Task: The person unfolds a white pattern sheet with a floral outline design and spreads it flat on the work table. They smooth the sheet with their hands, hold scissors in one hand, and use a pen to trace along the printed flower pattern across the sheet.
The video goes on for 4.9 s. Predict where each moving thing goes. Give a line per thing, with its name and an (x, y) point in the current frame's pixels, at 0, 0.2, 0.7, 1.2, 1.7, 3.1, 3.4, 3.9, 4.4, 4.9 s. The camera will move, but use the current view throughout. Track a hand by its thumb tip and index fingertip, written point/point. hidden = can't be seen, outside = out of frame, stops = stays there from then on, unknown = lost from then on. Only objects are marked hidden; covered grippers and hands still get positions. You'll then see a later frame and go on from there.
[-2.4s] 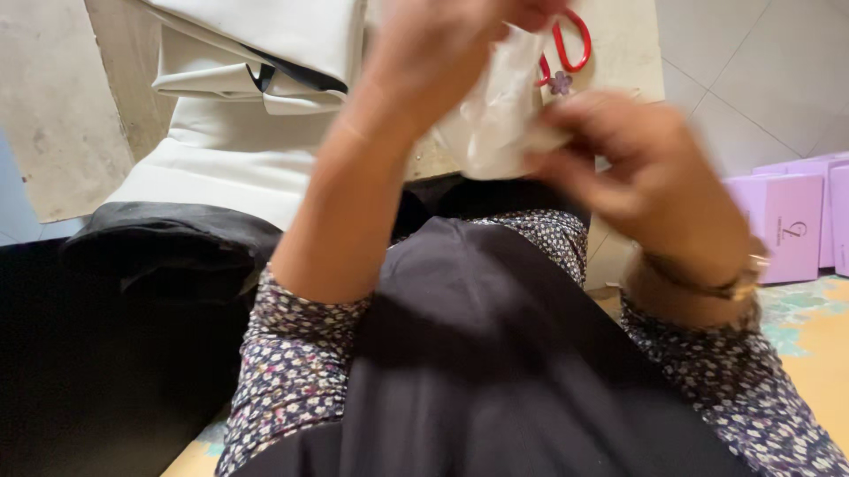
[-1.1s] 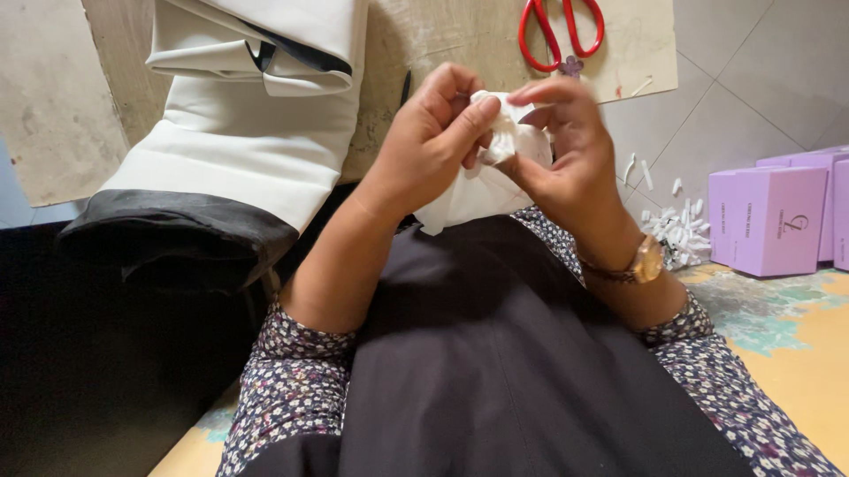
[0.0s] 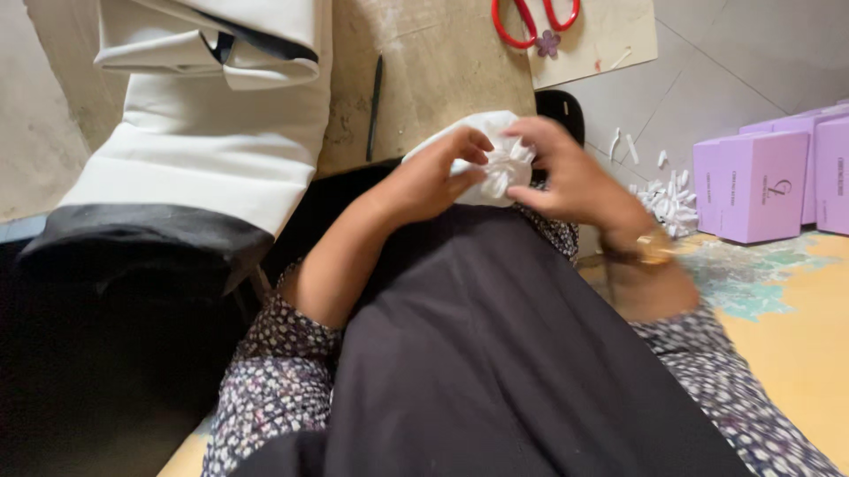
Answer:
small crumpled white cloth: (488, 156) (494, 148) (649, 172) hidden hidden hidden hidden hidden hidden hidden
large white flower-pattern sheet with black backing: (206, 126) (206, 126) (206, 126) (166, 158) (111, 150) (229, 46) (273, 83) (372, 24) (433, 38) (342, 106)
black pen: (374, 106) (374, 106) (374, 106) (374, 106) outside (407, 43) stops
left hand: (484, 172)/(487, 147) (471, 161)/(475, 129) (273, 99)/(212, 83) (254, 25)/(215, 42) (302, 20)/(292, 10) (161, 108)/(170, 87) (58, 67)/(87, 34) (390, 76)/(300, 37) (330, 106)/(327, 57) (267, 209)/(237, 200)
right hand: (520, 183)/(519, 138) (526, 161)/(521, 138) (688, 183)/(713, 172) (394, 114)/(417, 91) (486, 16)/outside unknown

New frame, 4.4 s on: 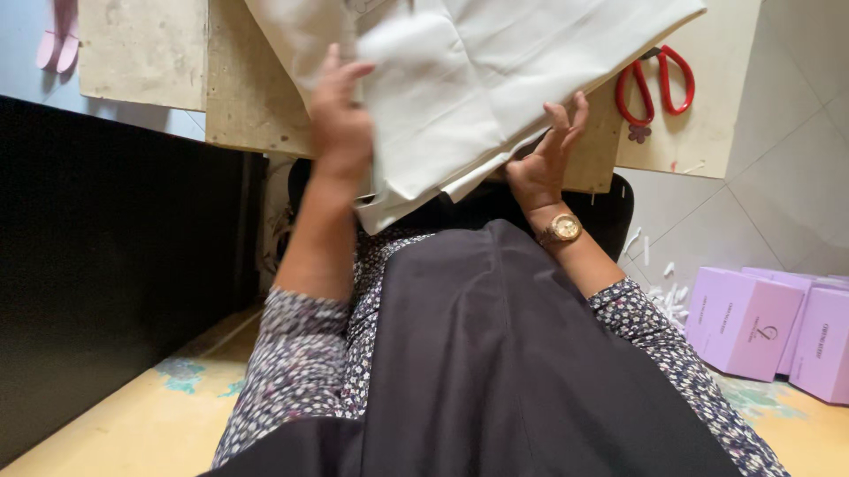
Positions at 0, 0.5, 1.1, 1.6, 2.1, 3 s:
large white flower-pattern sheet with black backing: (458, 86) (359, 112) (361, 115) (310, 86) (300, 95) (317, 144)
red-handled scissors: (653, 77) (653, 77) (653, 77) (633, 87) (635, 78) (643, 53)
black pen: (435, 83) (435, 83) (435, 83) (620, 116) (628, 131) (648, 168)
left hand: (337, 112)/(353, 64) (234, 186)/(207, 164) (249, 197)/(232, 184) (145, 156)/(95, 142) (280, 125)/(222, 123) (530, 9)/(516, 18)
right hand: (493, 144)/(543, 102) (486, 115)/(551, 81) (563, 181)/(585, 133) (601, 123)/(640, 100) unknown

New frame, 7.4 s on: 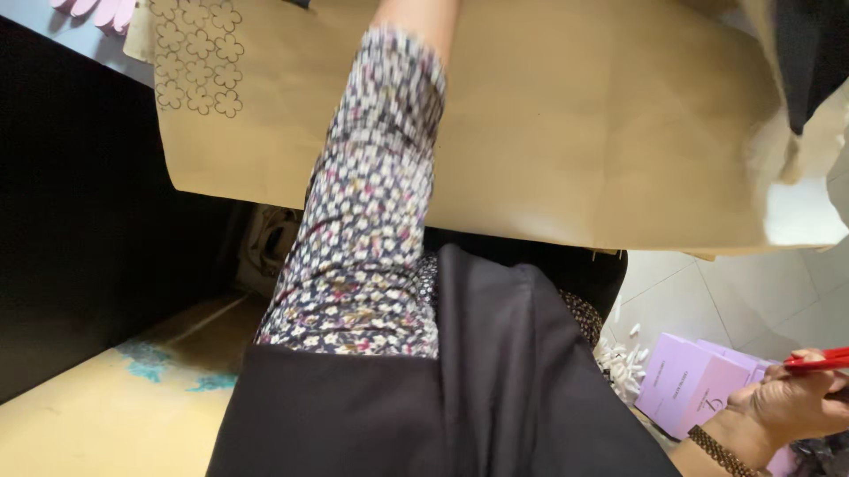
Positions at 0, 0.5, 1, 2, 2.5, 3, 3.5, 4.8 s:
large white flower-pattern sheet with black backing: hidden hidden (488, 128) (478, 132) (473, 133) (468, 129) (463, 124) (511, 131)
red-handled scissors: (820, 359) (701, 179) (639, 148) (624, 155) (621, 155) (617, 163) (616, 168) (692, 143)
black pen: hidden (717, 220) (652, 180) (638, 188) (633, 187) (625, 198) (623, 205) (730, 168)
right hand: (814, 361)/(803, 372) (667, 215)/(675, 235) (623, 183)/(634, 198) (614, 190)/(624, 201) (611, 190)/(622, 200) (608, 198)/(618, 206) (607, 203)/(617, 211) (692, 185)/(702, 189)

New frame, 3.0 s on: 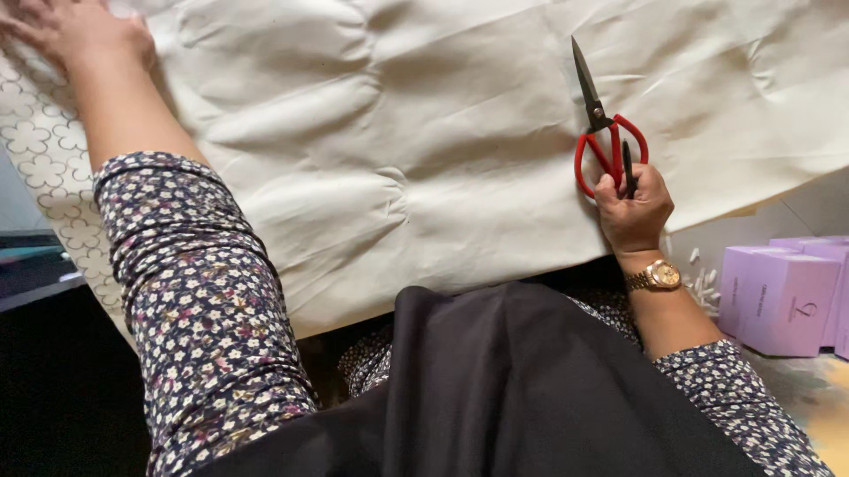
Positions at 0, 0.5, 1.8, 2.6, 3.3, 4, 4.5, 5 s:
large white flower-pattern sheet with black backing: (428, 154) (422, 149) (468, 161) (468, 181) (472, 169) (451, 172) (427, 159) (426, 167)
red-handled scissors: (604, 133) (604, 139) (687, 76) (682, 96) (691, 87) (684, 94) (676, 101) (679, 101)
black pen: (627, 168) (628, 177) (746, 88) (718, 122) (717, 115) (705, 119) (692, 126) (694, 125)
right hand: (607, 175)/(622, 180) (608, 181)/(622, 186) (704, 122)/(718, 124) (692, 142)/(706, 144) (702, 133)/(711, 132) (693, 134)/(705, 136) (681, 144)/(696, 148) (683, 142)/(697, 148)

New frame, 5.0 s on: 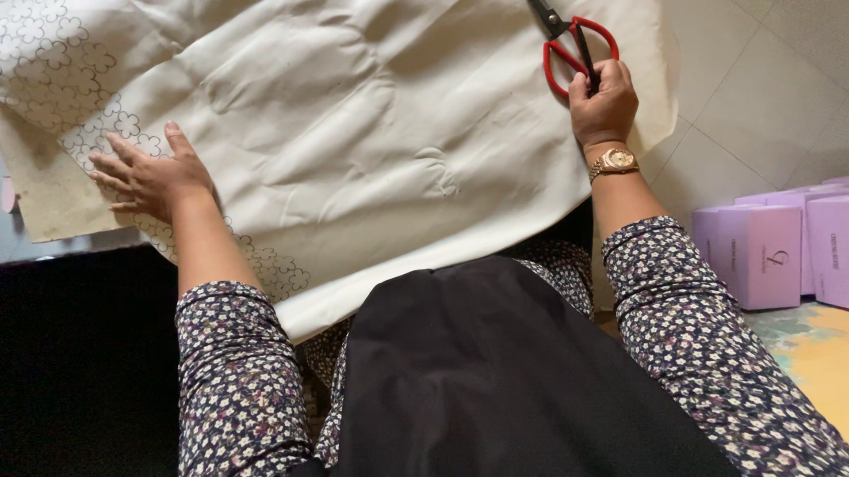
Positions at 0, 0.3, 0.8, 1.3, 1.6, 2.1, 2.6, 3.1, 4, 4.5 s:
large white flower-pattern sheet with black backing: (365, 133) (380, 133) (396, 115) (394, 124) (393, 126) (370, 132) (366, 116) (357, 114) stops
red-handled scissors: (568, 37) (570, 29) (572, 20) (575, 19) (572, 22) (560, 57) (550, 48) stops
black pen: (585, 57) (593, 46) (598, 38) (601, 35) (598, 43) (586, 79) (569, 61) (578, 56) stops
left hand: (173, 126)/(103, 136) (173, 122)/(103, 134) (203, 129)/(144, 126) (413, 263)/(392, 222) (421, 262)/(424, 234) (448, 243)/(454, 232) (235, 132)/(177, 115) (196, 125)/(131, 123) stops
right hand: (580, 74)/(593, 77) (589, 68)/(599, 66) (594, 62)/(601, 56) (600, 63)/(605, 58) (594, 66)/(601, 61) (576, 92)/(587, 91) (559, 72)/(581, 79) (571, 61)/(583, 75) stops

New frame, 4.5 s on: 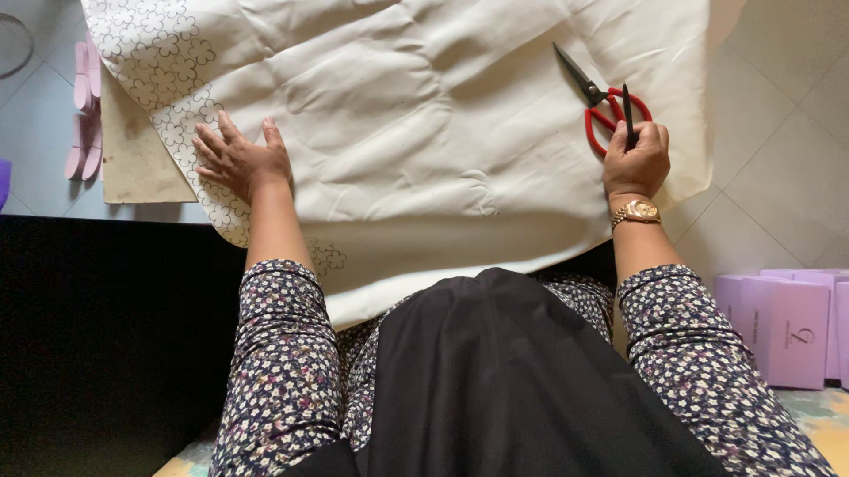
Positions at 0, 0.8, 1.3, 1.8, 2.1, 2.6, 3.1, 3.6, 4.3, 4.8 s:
black pen: (627, 115) (629, 117) (629, 117) (629, 117) (630, 118) (631, 118) (630, 117) (628, 117) (632, 119) (661, 116)
right hand: (622, 121)/(629, 134) (622, 124)/(630, 135) (622, 123)/(630, 135) (623, 124)/(630, 137) (624, 124)/(631, 136) (624, 124)/(631, 136) (624, 123)/(631, 136) (623, 124)/(631, 136) (624, 123)/(636, 135) (644, 130)/(657, 126)

